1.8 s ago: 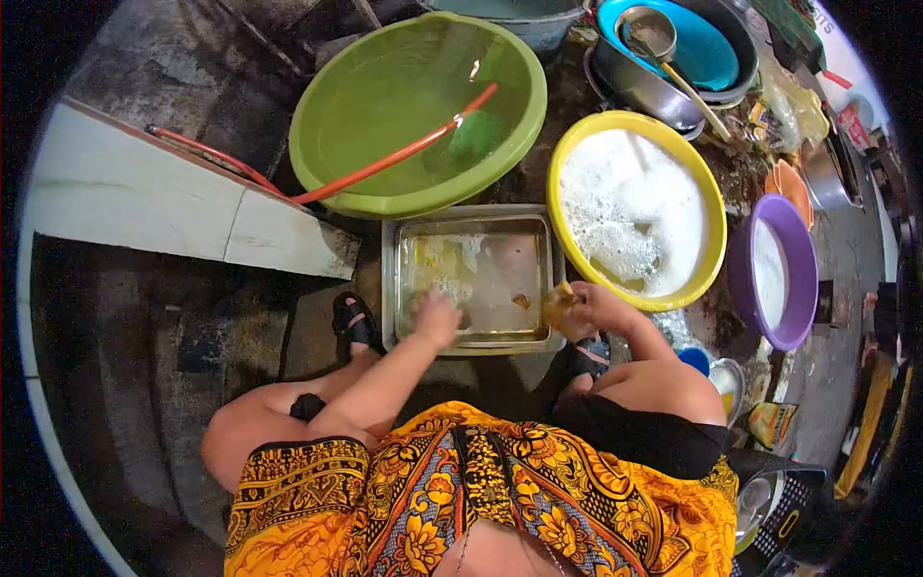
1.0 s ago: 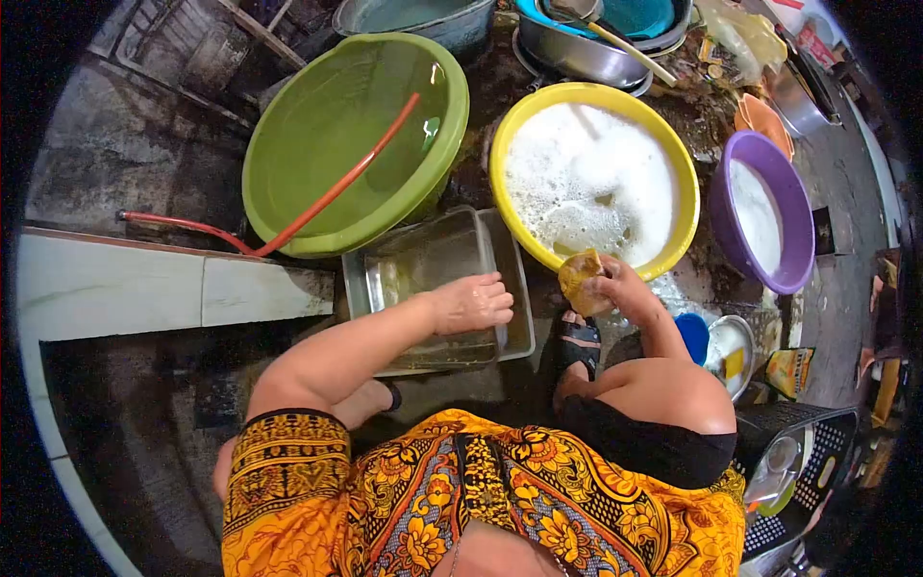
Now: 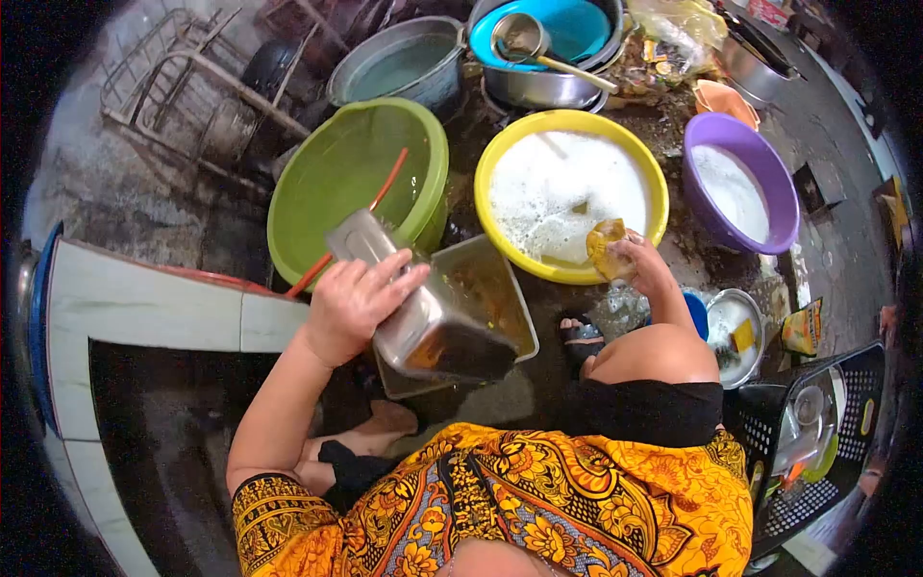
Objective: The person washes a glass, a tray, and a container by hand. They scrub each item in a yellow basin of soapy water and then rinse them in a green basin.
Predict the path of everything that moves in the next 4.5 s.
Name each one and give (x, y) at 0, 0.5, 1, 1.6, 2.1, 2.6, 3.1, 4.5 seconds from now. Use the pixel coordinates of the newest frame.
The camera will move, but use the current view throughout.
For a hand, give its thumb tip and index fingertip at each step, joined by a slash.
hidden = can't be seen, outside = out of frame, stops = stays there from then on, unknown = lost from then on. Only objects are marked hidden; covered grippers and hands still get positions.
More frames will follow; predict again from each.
rectangular steel tray: (425, 310) (560, 220) (608, 254) (615, 251) (619, 248) (630, 256) (617, 266) (583, 237)
yellow-brown scrubbing sponge: (609, 248) (717, 218) (605, 204) (625, 303) (569, 267) (598, 246) (625, 226) (622, 241)
left hand: (397, 298)/(424, 268) (521, 144)/(522, 119) (560, 197)/(551, 199) (559, 192)/(552, 197) (555, 198)/(539, 199) (555, 219)/(537, 206) (558, 220)/(545, 210) (511, 204)/(500, 194)
right hand: (616, 246)/(609, 232) (727, 223)/(734, 205) (620, 219)/(619, 197) (633, 305)/(623, 301) (568, 289)/(555, 263) (584, 217)/(585, 211) (629, 235)/(628, 219) (572, 73)/(574, 62)

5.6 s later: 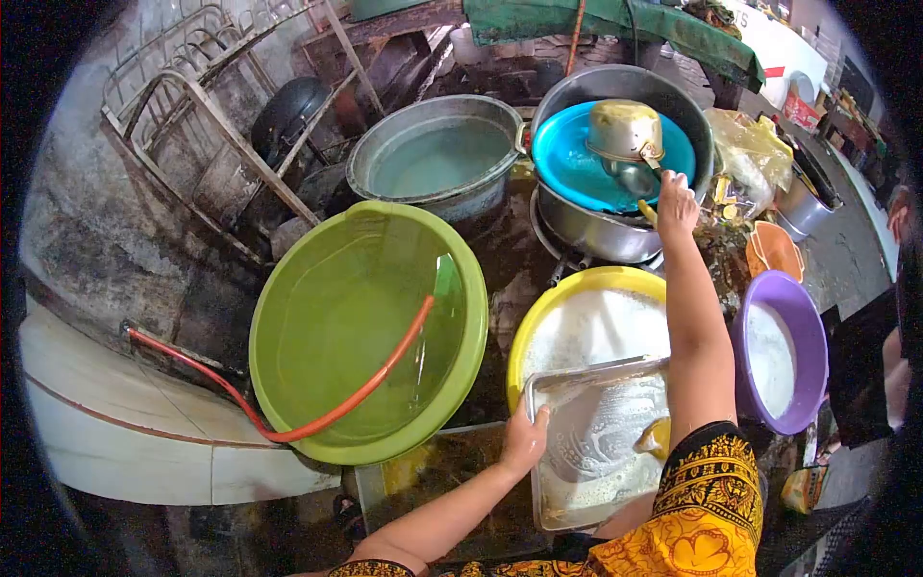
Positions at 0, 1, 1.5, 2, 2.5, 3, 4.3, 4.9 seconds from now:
small metal saucepan with black handle: (625, 133) (359, 325) (369, 313) (366, 387) stops
long metal spatula with wooden handle: (646, 211) (646, 211) (646, 211) (646, 211) (639, 190) (399, 307) (397, 296) (740, 201)
right hand: (670, 187)/(672, 181) (439, 342)/(433, 332) (459, 376)/(462, 368) (536, 321)/(544, 304) (663, 261)/(672, 260) (505, 326)/(510, 342) (473, 253)/(472, 249) (738, 305)/(743, 303)

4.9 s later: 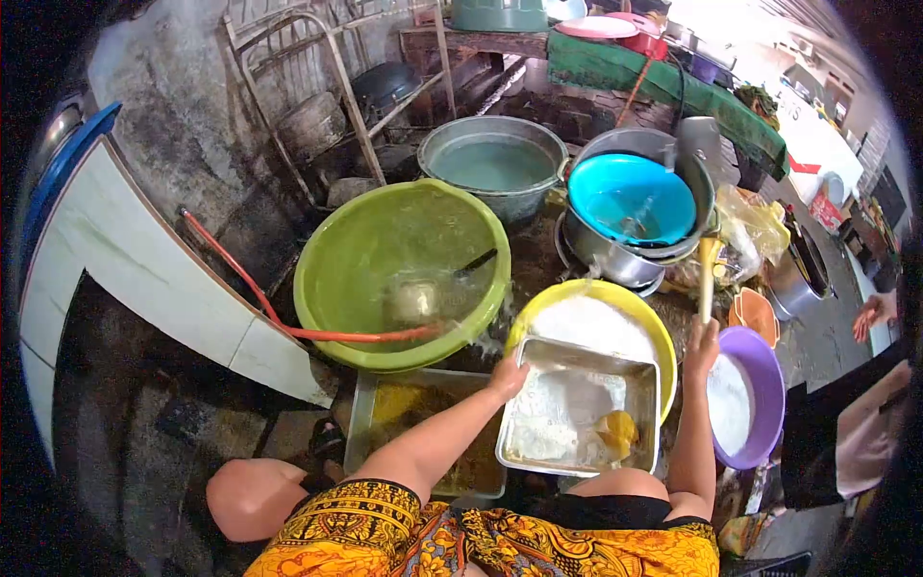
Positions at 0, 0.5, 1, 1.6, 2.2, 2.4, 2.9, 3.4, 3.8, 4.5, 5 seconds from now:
small metal saucepan with black handle: (414, 300) (414, 300) (414, 300) (414, 300) (365, 275) (360, 281) (357, 292) (370, 267) (402, 195) (737, 317) (704, 407)
long metal spatula with wooden handle: (708, 242) (832, 333) (862, 390) hidden hidden hidden hidden hidden hidden hidden hidden
left hand: (531, 365)/(523, 349) (529, 362)/(521, 347) (530, 364)/(524, 354) (535, 359)/(526, 348) (552, 380)/(558, 370) (551, 395)/(559, 384) (547, 397)/(556, 385) (545, 383)/(549, 368) (536, 361)/(531, 343) (528, 360)/(524, 343) (529, 359)/(526, 345)
right hand: (697, 322)/(702, 324) (774, 348)/(776, 346) (776, 337)/(775, 331) (446, 272)/(436, 244) (391, 282)/(387, 258) (375, 278)/(384, 257) (373, 292)/(378, 286) (401, 236)/(401, 245) (463, 182)/(453, 187) (782, 318)/(776, 315) (737, 409)/(734, 415)

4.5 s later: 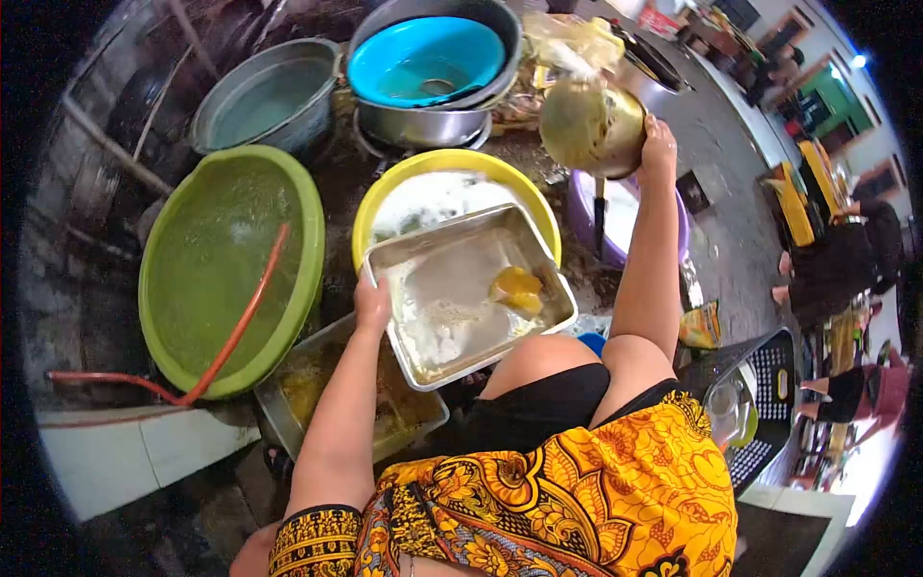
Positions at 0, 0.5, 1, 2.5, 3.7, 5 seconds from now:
yellow-brown scrubbing sponge: (516, 290) (516, 290) (516, 290) (493, 202) (414, 237) (448, 359)
small metal saucepan with black handle: (593, 128) (591, 231) (642, 218) (602, 190) stops
right hand: (649, 116)/(639, 115) (634, 219)/(634, 226) (665, 191)/(667, 192) (490, 214)/(496, 199) (426, 263)/(412, 245) (473, 370)/(455, 363)

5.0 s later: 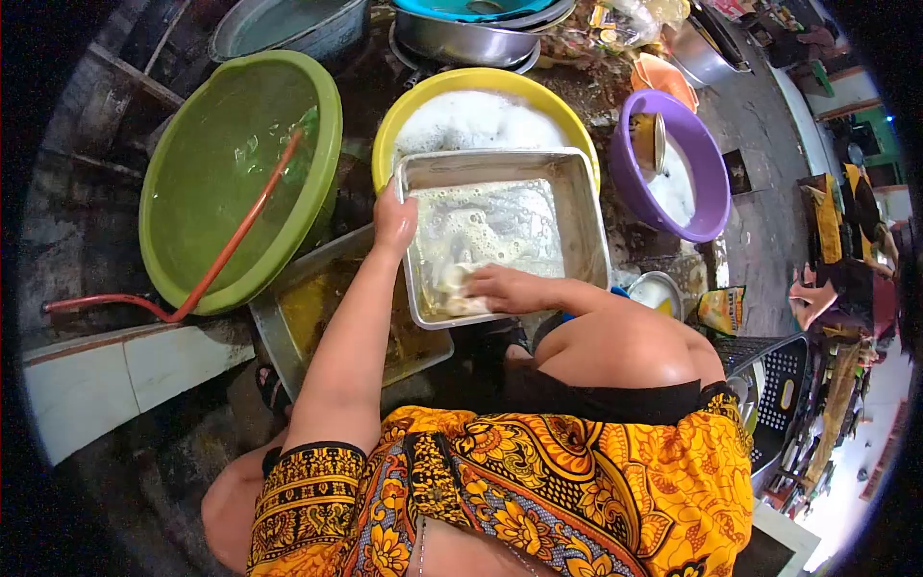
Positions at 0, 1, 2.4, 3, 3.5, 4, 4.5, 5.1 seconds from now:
rectangular steel tray: (502, 237) (500, 232) (501, 230) (500, 232) (498, 232) (500, 236) (500, 235) (523, 201)
yellow-brown scrubbing sponge: (461, 288) (431, 292) (429, 185) (545, 206) (503, 181) (566, 190) (456, 153) (444, 293)
left hand: (413, 197)/(408, 175) (411, 182)/(406, 176) (414, 184)/(407, 180) (413, 186)/(406, 179) (414, 188)/(407, 176) (415, 190)/(409, 177) (414, 195)/(409, 184) (424, 154)/(422, 144)
right hand: (488, 304)/(469, 294) (447, 310)/(433, 302) (440, 212)/(424, 189) (536, 223)/(538, 204) (506, 204)/(495, 186) (565, 210)/(563, 204) (457, 183)/(445, 155) (456, 322)/(452, 294)

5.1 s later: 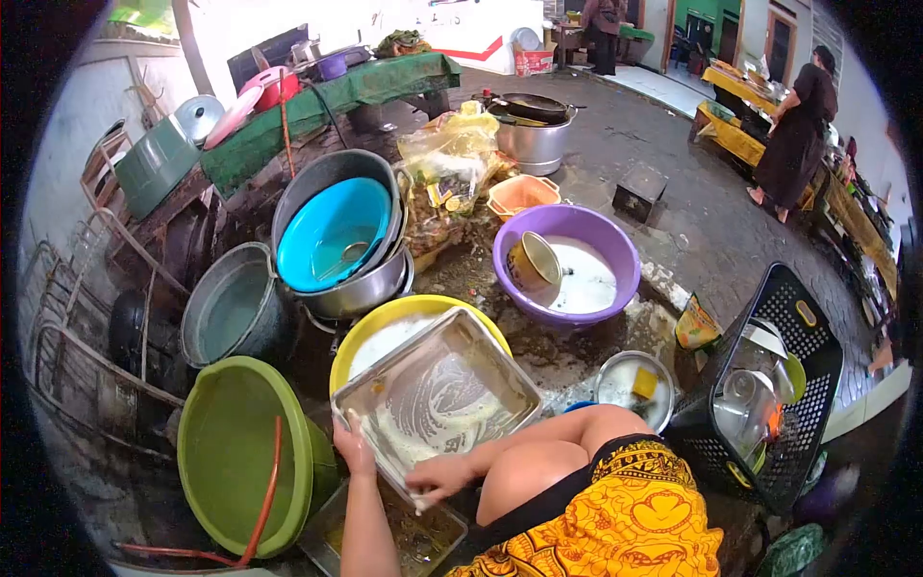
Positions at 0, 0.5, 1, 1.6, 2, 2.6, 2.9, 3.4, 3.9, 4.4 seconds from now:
rectangular steel tray: (437, 404) (451, 416) (470, 410) (480, 410) (514, 415) (555, 375) (541, 389) (486, 401) (478, 402) (482, 408)
yellow-brown scrubbing sponge: (420, 493) (501, 433) (518, 406) (546, 360) (508, 390) (572, 344) (531, 373) (525, 381) (532, 363) (458, 381)
left hand: (351, 411)/(348, 404) (368, 429)/(356, 418) (470, 496)/(460, 479) (454, 431)/(455, 429) (499, 378)/(478, 383) (529, 334)/(511, 347) (498, 345)/(487, 357) (445, 363)/(443, 374) (439, 362)/(434, 373) (437, 362)/(435, 377)
right hand: (429, 509)/(422, 492) (516, 443)/(503, 437) (523, 440)/(516, 431) (550, 373)/(549, 358) (504, 403)/(512, 377) (573, 354)/(579, 340) (538, 385)/(542, 374) (516, 392)/(530, 375) (529, 359)/(539, 349) (457, 399)/(460, 384)

